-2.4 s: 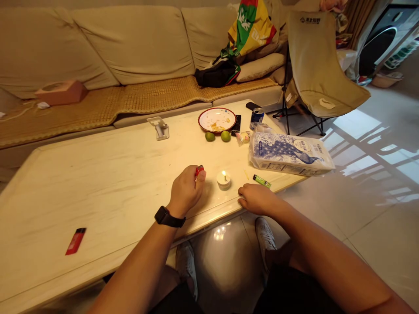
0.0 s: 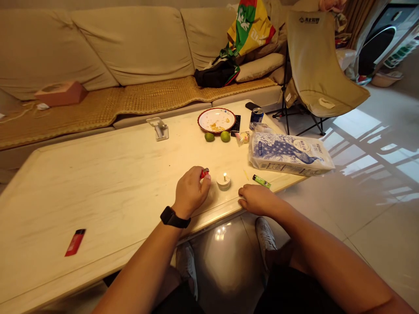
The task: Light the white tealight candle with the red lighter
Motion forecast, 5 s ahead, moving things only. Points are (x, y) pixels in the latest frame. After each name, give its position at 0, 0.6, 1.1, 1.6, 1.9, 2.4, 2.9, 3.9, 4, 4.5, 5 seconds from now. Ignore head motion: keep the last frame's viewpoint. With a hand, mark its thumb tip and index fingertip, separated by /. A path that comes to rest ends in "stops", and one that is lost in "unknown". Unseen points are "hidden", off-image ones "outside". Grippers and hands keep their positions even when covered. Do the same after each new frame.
red lighter: (204, 174) (196, 173) (198, 176) (210, 177) (216, 178) (217, 177) (199, 172) (196, 175) (198, 176) (207, 178) (217, 178)
left hand: (208, 175)/(206, 177) (201, 174)/(198, 179) (203, 176)/(200, 180) (215, 178)/(211, 181) (220, 179)/(216, 182) (221, 179)/(216, 182) (203, 173)/(202, 176) (202, 175)/(199, 181) (205, 175)/(200, 181) (212, 178)/(208, 181) (221, 179)/(217, 181)

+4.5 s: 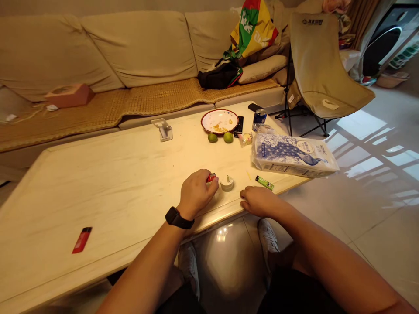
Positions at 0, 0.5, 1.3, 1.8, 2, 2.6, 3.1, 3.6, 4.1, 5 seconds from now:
red lighter: (210, 178) (220, 178) (208, 172) (195, 173) (196, 175) (212, 177) (219, 179) (221, 178) (209, 175) (199, 174)
left hand: (215, 178)/(211, 181) (224, 180)/(220, 182) (213, 173)/(211, 176) (201, 174)/(198, 178) (202, 175)/(198, 180) (217, 178)/(212, 181) (224, 180)/(220, 182) (224, 180)/(220, 183) (214, 177)/(211, 180) (204, 176)/(201, 179)

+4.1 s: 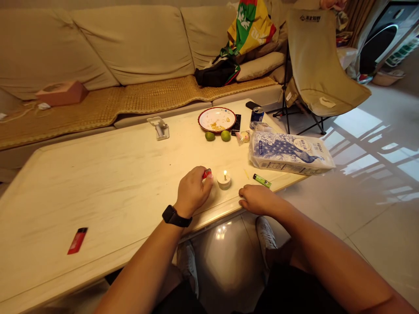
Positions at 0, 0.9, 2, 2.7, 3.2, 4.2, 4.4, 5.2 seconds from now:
red lighter: (206, 174) (196, 173) (217, 177) (199, 170) (196, 173) (215, 177) (217, 178) (208, 173)
left hand: (212, 175)/(208, 179) (201, 175)/(198, 178) (220, 179)/(216, 182) (202, 170)/(202, 174) (202, 173)/(199, 178) (220, 178)/(216, 180) (221, 178)/(217, 180) (214, 173)/(211, 176)

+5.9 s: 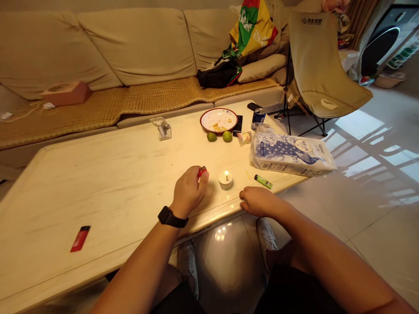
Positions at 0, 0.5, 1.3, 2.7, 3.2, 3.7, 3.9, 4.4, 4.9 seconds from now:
red lighter: (201, 173) (203, 174) (212, 177) (201, 172) (201, 174) (211, 175) (217, 176) (220, 177) (220, 177)
left hand: (206, 173)/(204, 177) (209, 175)/(204, 179) (218, 178)/(214, 180) (206, 173)/(203, 176) (207, 175)/(203, 177) (216, 177)/(211, 179) (221, 177)/(217, 179) stops

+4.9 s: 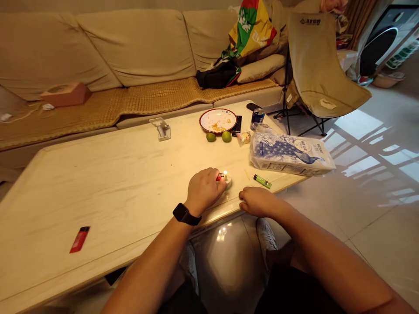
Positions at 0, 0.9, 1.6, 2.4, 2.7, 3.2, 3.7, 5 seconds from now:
red lighter: (219, 177) (200, 175) (210, 176) (219, 177) (219, 177) (200, 172) (200, 174) (216, 178)
left hand: (222, 179)/(218, 182) (207, 175)/(201, 180) (216, 177)/(211, 180) (223, 178)/(219, 181) (223, 178)/(219, 181) (206, 172)/(203, 176) (206, 174)/(201, 180) (221, 178)/(217, 181)

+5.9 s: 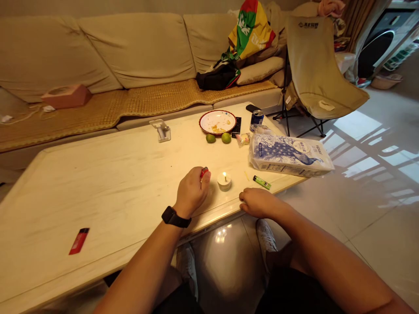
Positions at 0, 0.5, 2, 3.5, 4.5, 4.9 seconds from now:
red lighter: (204, 173) (198, 175) (218, 177) (200, 176) (217, 178) (218, 178)
left hand: (208, 174)/(206, 177) (203, 174)/(199, 181) (221, 179)/(217, 182) (205, 176)/(203, 180) (221, 179)/(217, 182) (222, 179)/(217, 182)

